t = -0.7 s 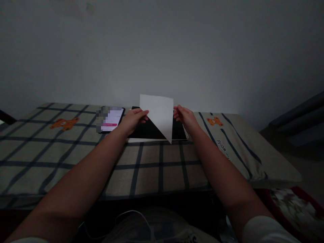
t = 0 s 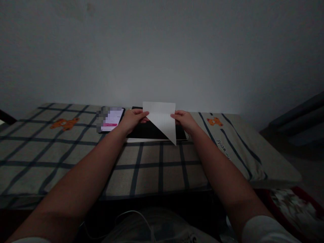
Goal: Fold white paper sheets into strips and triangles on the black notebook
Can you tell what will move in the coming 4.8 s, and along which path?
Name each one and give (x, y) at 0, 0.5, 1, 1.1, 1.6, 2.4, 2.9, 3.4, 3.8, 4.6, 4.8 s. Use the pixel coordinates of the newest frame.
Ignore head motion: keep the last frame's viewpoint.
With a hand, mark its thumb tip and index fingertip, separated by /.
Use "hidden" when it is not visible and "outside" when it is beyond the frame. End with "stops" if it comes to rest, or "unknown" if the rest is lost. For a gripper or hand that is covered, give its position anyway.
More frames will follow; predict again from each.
white paper sheet: (163, 119) (165, 123) (163, 122) (162, 122) (161, 122) (161, 126) (161, 135) (159, 136) stops
left hand: (150, 113)/(148, 114) (144, 112)/(148, 112) (149, 115)/(148, 106) (149, 114)/(148, 104) (151, 114)/(152, 113) (152, 116)/(153, 114) (156, 123)/(156, 121) (158, 119)/(156, 121) stops
right hand: (170, 116)/(171, 116) (174, 116)/(171, 113) (170, 116)/(169, 111) (169, 118)/(168, 113) (168, 118)/(167, 113) (169, 120)/(169, 119) (162, 125)/(162, 129) stops

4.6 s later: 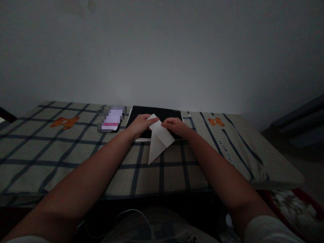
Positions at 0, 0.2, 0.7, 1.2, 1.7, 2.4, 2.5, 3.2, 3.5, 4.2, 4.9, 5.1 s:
white paper sheet: (159, 138) (160, 138) (161, 139) (160, 136) (160, 132) (160, 130) (160, 130) (159, 133) (159, 134) (157, 125) stops
left hand: (160, 119)/(157, 123) (159, 118)/(157, 122) (158, 116)/(155, 119) (155, 112)/(156, 115) (161, 123)/(157, 125) (160, 122)/(158, 123) (160, 122)/(158, 124) (161, 125)/(158, 126) (162, 126)/(158, 127) (159, 119)/(157, 121) stops
right hand: (162, 125)/(163, 128) (162, 125)/(164, 128) (162, 125)/(162, 129) (163, 123)/(163, 126) (165, 120)/(165, 122) (165, 118)/(166, 120) (165, 118)/(166, 119) (166, 116)/(167, 118) (167, 114)/(169, 120) (164, 121)/(164, 124) (163, 124)/(164, 126) (163, 124)/(164, 126)

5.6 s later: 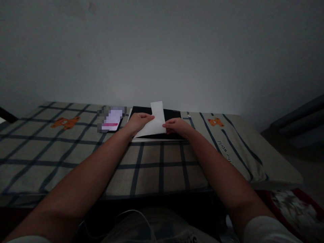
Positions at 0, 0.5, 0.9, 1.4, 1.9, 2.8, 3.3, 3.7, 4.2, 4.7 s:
white paper sheet: (155, 124) (153, 122) (156, 124) (157, 126) (158, 129) (158, 130) (158, 132) (159, 133) (158, 135) (157, 129)
left hand: (155, 117)/(153, 118) (153, 115)/(152, 116) (155, 117)/(154, 119) (157, 120)/(156, 121) (159, 121)/(157, 123) (157, 120)/(157, 121) (159, 122)/(157, 123) (159, 124)/(157, 126) (160, 125)/(158, 127) (157, 119)/(155, 120)
right hand: (163, 127)/(163, 127) (163, 128)/(164, 127) (164, 122)/(163, 123) (164, 121)/(164, 123) (165, 119)/(167, 124) (165, 118)/(166, 124) (165, 118)/(166, 120) (166, 119)/(167, 116) (167, 115)/(167, 118) (164, 121)/(164, 121)

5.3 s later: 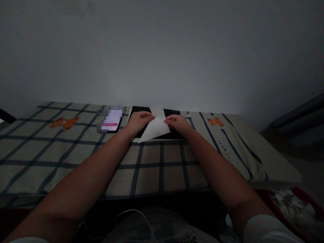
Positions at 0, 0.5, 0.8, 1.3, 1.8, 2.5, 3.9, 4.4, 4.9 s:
white paper sheet: (156, 126) (154, 120) (153, 119) (153, 119) (154, 120) (157, 127) (158, 127) (155, 122) (152, 119)
left hand: (155, 118)/(153, 117) (153, 114)/(150, 114) (151, 114)/(149, 114) (151, 113)/(148, 115) (151, 114)/(148, 116) (156, 120)/(154, 121) (156, 119)/(154, 119) (153, 115)/(151, 117) (150, 113)/(148, 114)

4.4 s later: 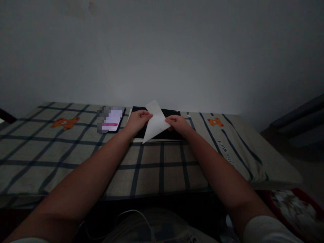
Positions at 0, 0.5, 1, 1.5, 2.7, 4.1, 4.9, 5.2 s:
white paper sheet: (155, 122) (152, 120) (157, 125) (163, 133) (158, 136) (159, 141) (160, 147) (160, 150)
left hand: (153, 116)/(151, 117) (150, 113)/(148, 115) (154, 116)/(153, 118) (161, 122)/(161, 122) (158, 127)/(162, 121) (159, 120)/(159, 122) (160, 125)/(159, 127) (160, 127)/(160, 129)

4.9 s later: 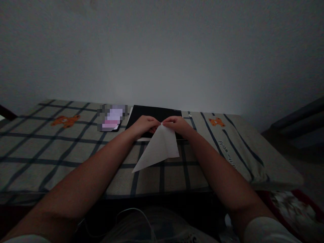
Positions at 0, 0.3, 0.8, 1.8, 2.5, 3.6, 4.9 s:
white paper sheet: (160, 146) (161, 149) (159, 149) (157, 144) (158, 142) (154, 140) (155, 138)
left hand: (161, 124)/(160, 126) (161, 126)/(161, 128) (160, 126)/(160, 128) (161, 123)/(160, 125) (160, 122)/(159, 124) (157, 119)/(157, 121) (159, 120)/(158, 122)
right hand: (163, 124)/(162, 124) (163, 126)/(162, 127) (163, 127)/(162, 127) (164, 120)/(164, 123) stops

